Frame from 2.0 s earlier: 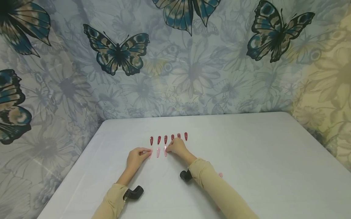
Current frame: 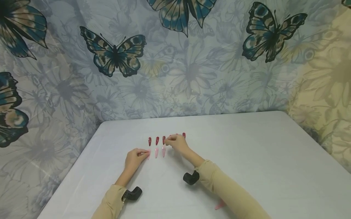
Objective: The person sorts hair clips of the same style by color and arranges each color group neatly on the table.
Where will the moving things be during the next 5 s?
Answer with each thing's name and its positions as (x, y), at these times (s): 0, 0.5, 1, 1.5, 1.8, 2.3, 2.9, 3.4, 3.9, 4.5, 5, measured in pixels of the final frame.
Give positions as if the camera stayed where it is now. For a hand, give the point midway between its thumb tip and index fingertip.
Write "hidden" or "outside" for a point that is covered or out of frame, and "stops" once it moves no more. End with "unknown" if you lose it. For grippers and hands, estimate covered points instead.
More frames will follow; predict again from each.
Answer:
right hand: (169, 142) (176, 130) (193, 128) (205, 141) (211, 150) (221, 160) (223, 168) (221, 177) stops

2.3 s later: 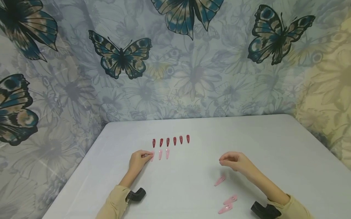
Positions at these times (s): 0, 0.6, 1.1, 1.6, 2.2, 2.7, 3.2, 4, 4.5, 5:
right hand: (225, 163) (228, 171) (225, 180) (226, 182) (226, 182) (225, 183) (224, 178) (224, 174) stops

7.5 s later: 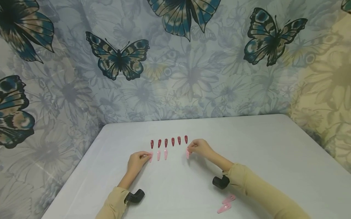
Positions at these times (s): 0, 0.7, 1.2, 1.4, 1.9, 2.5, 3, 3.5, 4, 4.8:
pink snap hair clip: (188, 153) (181, 153) (175, 153) stops
right hand: (193, 150) (186, 149) (181, 149) (180, 149) stops

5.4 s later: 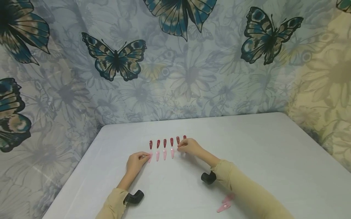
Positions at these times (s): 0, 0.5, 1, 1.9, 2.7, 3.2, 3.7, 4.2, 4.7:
right hand: (183, 149) (189, 146) (204, 148) (237, 152) (236, 169) (238, 188) (239, 192) (237, 197) (237, 197)

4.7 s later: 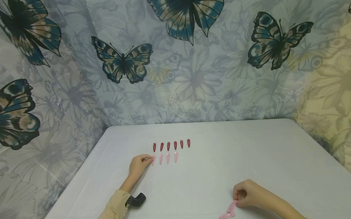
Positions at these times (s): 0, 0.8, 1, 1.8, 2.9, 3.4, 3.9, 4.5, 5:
pink snap hair clip: (232, 206) (238, 199) (237, 197) (236, 191) (221, 174) (208, 175) (198, 165) (189, 159) (184, 154)
right hand: (242, 205) (240, 193) (239, 192) (241, 187) (226, 171) (212, 172) (203, 163) (195, 157) (190, 151)

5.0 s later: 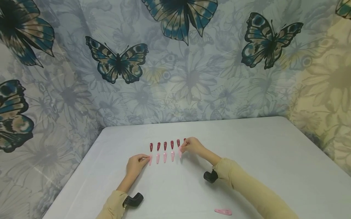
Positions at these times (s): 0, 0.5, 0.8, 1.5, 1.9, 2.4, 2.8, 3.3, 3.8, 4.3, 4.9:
right hand: (186, 150) (184, 154) (184, 155) (186, 153) (186, 153) (186, 153) (186, 153) (186, 155) (186, 153) (191, 152) (197, 152)

